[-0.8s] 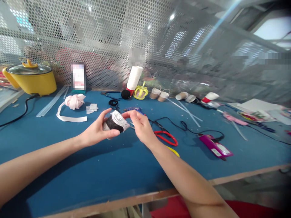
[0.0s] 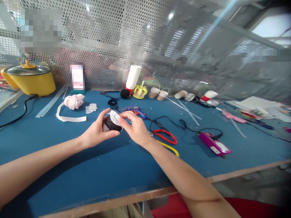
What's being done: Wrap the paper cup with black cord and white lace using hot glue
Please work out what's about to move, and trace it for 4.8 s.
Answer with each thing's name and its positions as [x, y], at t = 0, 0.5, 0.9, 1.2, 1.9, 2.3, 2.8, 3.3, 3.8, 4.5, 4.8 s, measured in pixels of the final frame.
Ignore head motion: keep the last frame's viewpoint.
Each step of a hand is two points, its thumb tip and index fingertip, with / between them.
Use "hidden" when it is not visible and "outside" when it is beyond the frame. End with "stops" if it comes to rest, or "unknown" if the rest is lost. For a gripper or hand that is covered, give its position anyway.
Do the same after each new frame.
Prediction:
paper cup wrapped in black cord and white lace: [112, 122] [112, 123] [110, 118] [111, 117] [109, 116] [110, 117] [107, 116] stops
blue hot glue gun: [136, 111] [136, 111] [136, 111] [136, 111] [136, 111] [136, 111] [136, 110] [142, 102] [142, 117] stops
left hand: [119, 132]/[110, 109] [117, 135]/[111, 106] [110, 115]/[107, 113] [111, 117]/[108, 119] [111, 113]/[109, 112] [114, 122]/[108, 111] [113, 124]/[106, 111] stops
right hand: [119, 118]/[119, 120] [118, 121]/[118, 123] [117, 125]/[119, 128] [117, 124]/[118, 126] [118, 125]/[117, 118] [119, 125]/[119, 125] [137, 111]/[139, 110] [139, 112]/[139, 107] [135, 124]/[137, 127] [136, 124]/[143, 129] [137, 124]/[143, 129]

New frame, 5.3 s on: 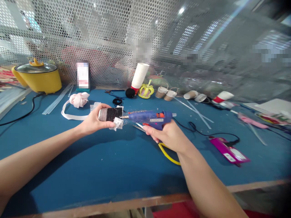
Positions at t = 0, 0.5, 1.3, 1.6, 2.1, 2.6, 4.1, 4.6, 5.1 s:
paper cup wrapped in black cord and white lace: [111, 115] [111, 116] [113, 117] [113, 119] [114, 120] [113, 118] [113, 116] [115, 121] [112, 116]
left hand: [116, 124]/[110, 110] [116, 125]/[110, 111] [117, 129]/[112, 109] [117, 132]/[113, 110] [117, 131]/[114, 111] [116, 130]/[113, 110] [117, 129]/[110, 108] [118, 133]/[115, 112] [117, 128]/[111, 108]

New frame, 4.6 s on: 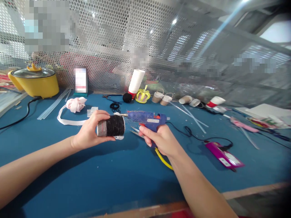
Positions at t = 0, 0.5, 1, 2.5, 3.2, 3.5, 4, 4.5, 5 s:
paper cup wrapped in black cord and white lace: [111, 127] [109, 122] [111, 126] [108, 120] [106, 117] [107, 119] [109, 121] [110, 125] [115, 127]
blue hot glue gun: [148, 119] [148, 121] [147, 118] [147, 121] [145, 121] [157, 111] [140, 117] [142, 119] [142, 119]
left hand: [114, 139]/[111, 118] [114, 134]/[107, 113] [114, 138]/[111, 118] [113, 133]/[106, 112] [113, 126]/[104, 113] [112, 125]/[105, 115] [113, 124]/[107, 117] [116, 126]/[110, 121] [114, 134]/[116, 130]
right hand: [139, 126]/[141, 134] [140, 128]/[141, 136] [140, 126]/[140, 133] [140, 129]/[142, 137] [139, 129]/[139, 134] [148, 113]/[151, 118] [139, 113]/[142, 117] [120, 128]/[118, 127] [121, 125]/[123, 127]

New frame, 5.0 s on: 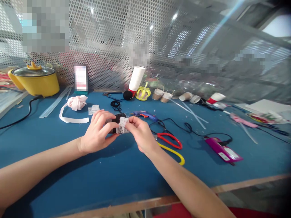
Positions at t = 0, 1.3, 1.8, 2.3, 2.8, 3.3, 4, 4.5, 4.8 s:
paper cup wrapped in black cord and white lace: [117, 124] [110, 128] [108, 132] [110, 126] [113, 126] [114, 128] [113, 129] [111, 130] [114, 128]
left hand: [116, 131]/[119, 127] [113, 116]/[109, 118] [114, 121]/[112, 119] [115, 122]/[116, 113] [117, 126]/[116, 113] [118, 122]/[116, 117] [115, 118]/[116, 124] [112, 118]/[118, 124] [116, 120]/[115, 119]
right hand: [123, 122]/[125, 124] [117, 137]/[120, 142] [115, 142]/[117, 146] [115, 144]/[117, 136] [122, 128]/[122, 132] [125, 121]/[122, 129] [122, 123]/[122, 131] [121, 129]/[124, 134] [120, 129]/[122, 133]

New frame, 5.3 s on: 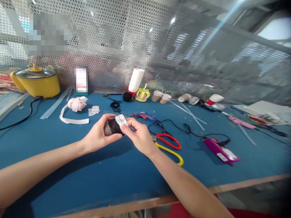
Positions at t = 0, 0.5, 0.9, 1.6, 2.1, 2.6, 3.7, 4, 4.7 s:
paper cup wrapped in black cord and white lace: [115, 126] [114, 124] [114, 124] [112, 125] [111, 122] [110, 120] [111, 122] stops
blue hot glue gun: [145, 117] [145, 117] [145, 117] [145, 117] [142, 116] [155, 111] [148, 123] stops
left hand: [121, 133]/[116, 118] [120, 133]/[114, 118] [119, 131]/[114, 118] [118, 125]/[114, 118] [116, 123]/[111, 115] [114, 121]/[110, 114] [115, 122]/[111, 115] [115, 124]/[112, 116] [115, 124]/[112, 116]
right hand: [121, 126]/[124, 131] [124, 123]/[124, 125] [124, 125]/[127, 124] [124, 129]/[124, 129] [146, 120]/[148, 117] [146, 118]/[145, 120] [139, 128]/[144, 134] [138, 127]/[141, 135] [137, 129]/[143, 136]

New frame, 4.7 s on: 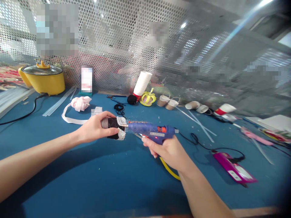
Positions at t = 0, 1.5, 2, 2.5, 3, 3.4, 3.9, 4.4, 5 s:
blue hot glue gun: [152, 131] [153, 130] [156, 130] [153, 132] [156, 127] [156, 130] [157, 130] [164, 111] [146, 119]
left hand: [118, 129]/[115, 119] [119, 126]/[116, 120] [120, 129]/[117, 121] [119, 125]/[115, 120] [119, 128]/[116, 120] [118, 128]/[115, 119] [119, 127]/[116, 119] [118, 122]/[113, 115] [120, 122]/[115, 116]
right hand: [142, 137]/[147, 145] [143, 137]/[146, 145] [145, 135]/[146, 143] [142, 138]/[147, 148] [146, 135]/[153, 149] [145, 136]/[149, 148] [145, 136]/[149, 146] [157, 114]/[158, 121] [137, 121]/[137, 120]

